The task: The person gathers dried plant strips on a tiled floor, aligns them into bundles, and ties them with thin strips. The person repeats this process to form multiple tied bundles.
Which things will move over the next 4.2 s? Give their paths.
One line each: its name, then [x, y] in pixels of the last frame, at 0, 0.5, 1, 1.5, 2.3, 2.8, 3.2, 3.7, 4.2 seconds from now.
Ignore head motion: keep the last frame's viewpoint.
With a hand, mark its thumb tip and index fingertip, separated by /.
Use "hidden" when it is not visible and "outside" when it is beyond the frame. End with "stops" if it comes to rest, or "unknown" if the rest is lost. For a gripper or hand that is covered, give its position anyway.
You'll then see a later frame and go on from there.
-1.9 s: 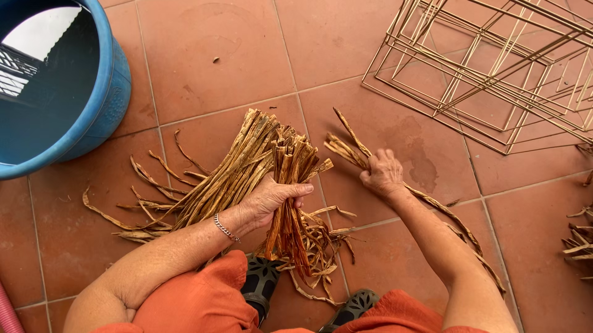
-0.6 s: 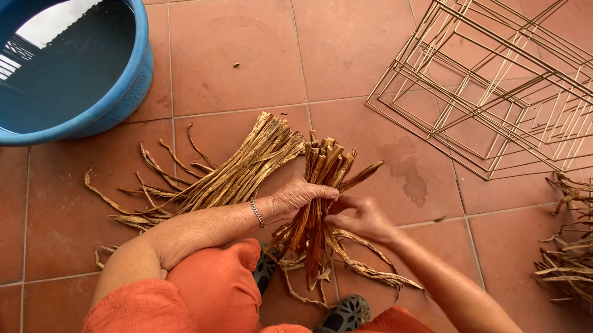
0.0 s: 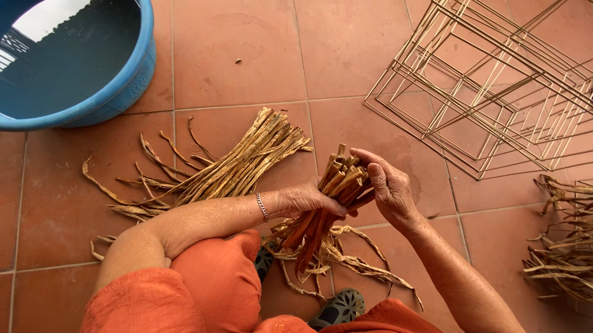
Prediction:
bunch of brown dried strips: [324, 205] [344, 157] [273, 107] outside [233, 163] hidden hidden hidden hidden
large bundle of dried strips: [235, 166] [235, 166] [235, 166] [235, 166] [235, 166] [242, 147] [235, 155] [238, 158] [245, 142]
thin tying strip: hidden hidden hidden hidden hidden [272, 157] [356, 155] [423, 194] [359, 188]
left hand: [344, 214]/[355, 196] [365, 132]/[369, 128] [249, 32]/[254, 42] outside [278, 128]/[265, 120] [274, 131]/[257, 121] [269, 131]/[255, 124] [273, 134]/[255, 123] [287, 159]/[250, 123]
right hand: [368, 165]/[355, 151] [331, 196]/[338, 148] [344, 208]/[344, 192] [336, 216]/[334, 213] [282, 152]/[277, 159] [286, 151]/[283, 156] [404, 149]/[401, 148] [451, 173]/[450, 178] [371, 161]/[371, 163]

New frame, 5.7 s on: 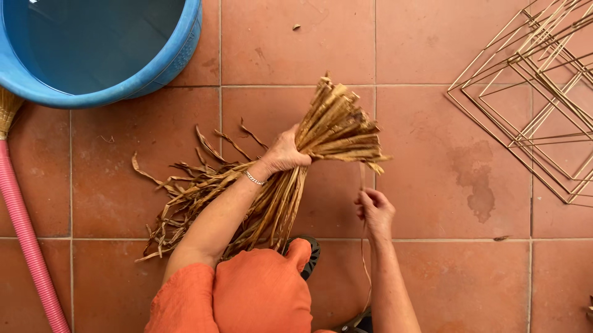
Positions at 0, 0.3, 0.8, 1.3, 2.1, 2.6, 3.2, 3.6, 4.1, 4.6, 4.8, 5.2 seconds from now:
large bundle of dried strips: [278, 180] [278, 193] [254, 192] [255, 181] [249, 183] [232, 193] stops
thin tying strip: [363, 217] [332, 196] [331, 202] [325, 198] [332, 166] [329, 166] [328, 178] [325, 177] [323, 183] [324, 190] stops
left hand: [309, 159]/[307, 125] [322, 187]/[328, 147] [316, 182]/[319, 147] [320, 189]/[330, 151] [325, 189]/[329, 176] [323, 180]/[326, 173] [322, 181]/[318, 179] [315, 166]/[302, 168] [314, 157]/[312, 164] [323, 145]/[316, 158] stops
right hand: [361, 192]/[361, 190] [332, 164]/[331, 162] [328, 181]/[327, 176] [333, 196]/[321, 183] [334, 169]/[336, 165] [335, 175]/[336, 172] [334, 178]/[334, 184] [332, 185]/[345, 196] [330, 196]/[339, 202] [337, 185]/[335, 199] [340, 188]/[337, 203] [336, 194]/[334, 206]

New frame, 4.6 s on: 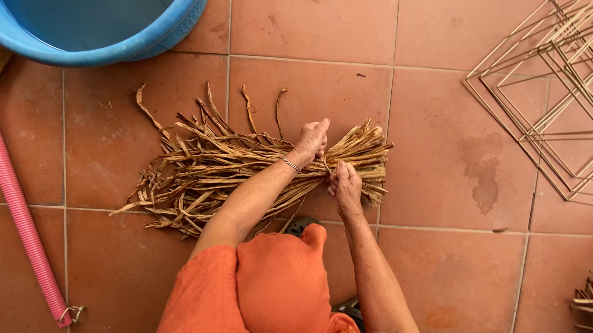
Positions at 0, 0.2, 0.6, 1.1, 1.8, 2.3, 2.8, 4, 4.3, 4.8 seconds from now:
large bundle of dried strips: [266, 171] [266, 171] [266, 171] [266, 171] [266, 171] [266, 171] [266, 171] [376, 165] [398, 165] [415, 146]
thin tying strip: [327, 166] [327, 167] [326, 170] [328, 165] [328, 170] [326, 171] [330, 173] [350, 143] [374, 138] [390, 124]
left hand: [327, 120]/[320, 134] [324, 118]/[318, 132] [325, 119]/[319, 135] [320, 153]/[330, 134] [325, 173]/[327, 170] [325, 163]/[325, 163] [327, 172]/[322, 166] [327, 162]/[357, 122] [349, 156]/[381, 118] [362, 143]/[398, 106]
right hand: [343, 162]/[339, 176] [345, 165]/[341, 180] [341, 172]/[339, 183] [345, 173]/[352, 164] [337, 167]/[337, 162] [329, 172]/[329, 167] [334, 171]/[334, 169] [402, 202]/[409, 196] [428, 203]/[434, 194] outside

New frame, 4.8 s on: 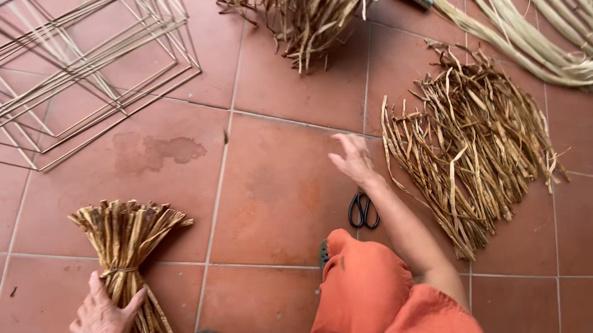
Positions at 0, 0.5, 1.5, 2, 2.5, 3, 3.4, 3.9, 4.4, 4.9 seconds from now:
large bundle of dried strips: [123, 273] [131, 234] [259, 132] [343, 122] stops
thin tying strip: [120, 271] [119, 258] hidden hidden hidden hidden hidden hidden hidden hidden
black-handled scissors: [362, 205] [362, 205] [337, 183] [348, 205] [391, 285] [392, 266] stops
bunch of pale dried strips: [431, 190] [431, 190] [431, 190] [431, 190] [431, 190] [431, 190] [431, 190] [426, 180] [425, 146] [393, 145]
left hand: [147, 294]/[92, 273] [146, 255]/[100, 224] [245, 140]/[245, 107] [328, 151]/[332, 136] [414, 172]/[425, 161] [377, 115]/[379, 105] [335, 123]/[335, 114] [339, 189]/[339, 182] [395, 191]/[387, 189] [365, 184]/[363, 184]
right hand: [330, 159]/[334, 138] [383, 170]/[411, 134] [321, 187]/[332, 170] [340, 213]/[344, 197] [384, 286]/[393, 282] [395, 240]/[416, 216] [394, 232]/[427, 206] [402, 220]/[415, 207] [395, 180]/[388, 182] [418, 182]/[427, 173]

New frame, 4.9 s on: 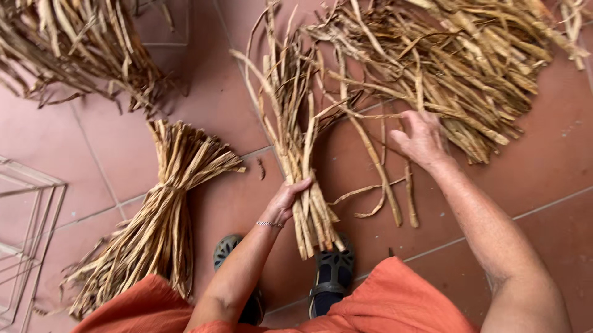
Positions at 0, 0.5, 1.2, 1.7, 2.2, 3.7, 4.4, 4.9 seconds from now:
bunch of pale dried strips: [295, 148] [289, 149] [285, 153] [287, 148] [286, 145] [269, 145] [231, 136] [259, 141]
small handful of dried strips: hidden [418, 106] [379, 132] [383, 125] [420, 115] hidden hidden hidden
single pale dried strip: hidden hidden hidden hidden hidden [371, 144] [398, 189] [410, 176]
left hand: [312, 179]/[315, 174] [303, 187]/[304, 184] [307, 185]/[305, 182] [306, 180]/[306, 178] [299, 166]/[296, 166] [286, 174]/[285, 171] [257, 153]/[255, 149] [283, 168]/[282, 164]
right hand: [389, 136]/[400, 115] [406, 144]/[438, 109] [367, 161]/[380, 159] [381, 156]/[384, 154] [364, 190]/[361, 164] [400, 138]/[401, 128] [428, 175]/[422, 176] [362, 170]/[359, 160]

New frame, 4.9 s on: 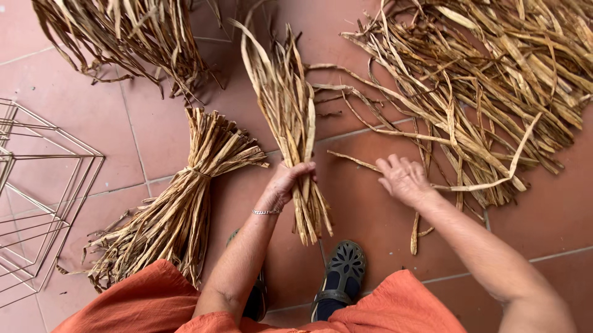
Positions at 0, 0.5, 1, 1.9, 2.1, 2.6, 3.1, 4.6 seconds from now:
bunch of pale dried strips: [293, 134] [308, 139] [311, 150] [440, 67] [470, 55] [377, 90] [402, 72] [298, 132]
single pale dried strip: [440, 188] [357, 161] [327, 126] hidden hidden hidden hidden hidden
left hand: [313, 164]/[311, 160] [322, 165]/[325, 163] [338, 178]/[340, 172] [356, 188]/[359, 162] [358, 159]/[360, 135] [345, 161]/[341, 105] [360, 165]/[348, 95] [313, 129]/[318, 130]
right hand: [390, 176]/[388, 165] [357, 163]/[360, 165] [346, 164]/[347, 154] [402, 100]/[423, 30] [404, 101]/outside [334, 143]/[350, 94] [370, 102]/[390, 64] [360, 189]/[354, 185]

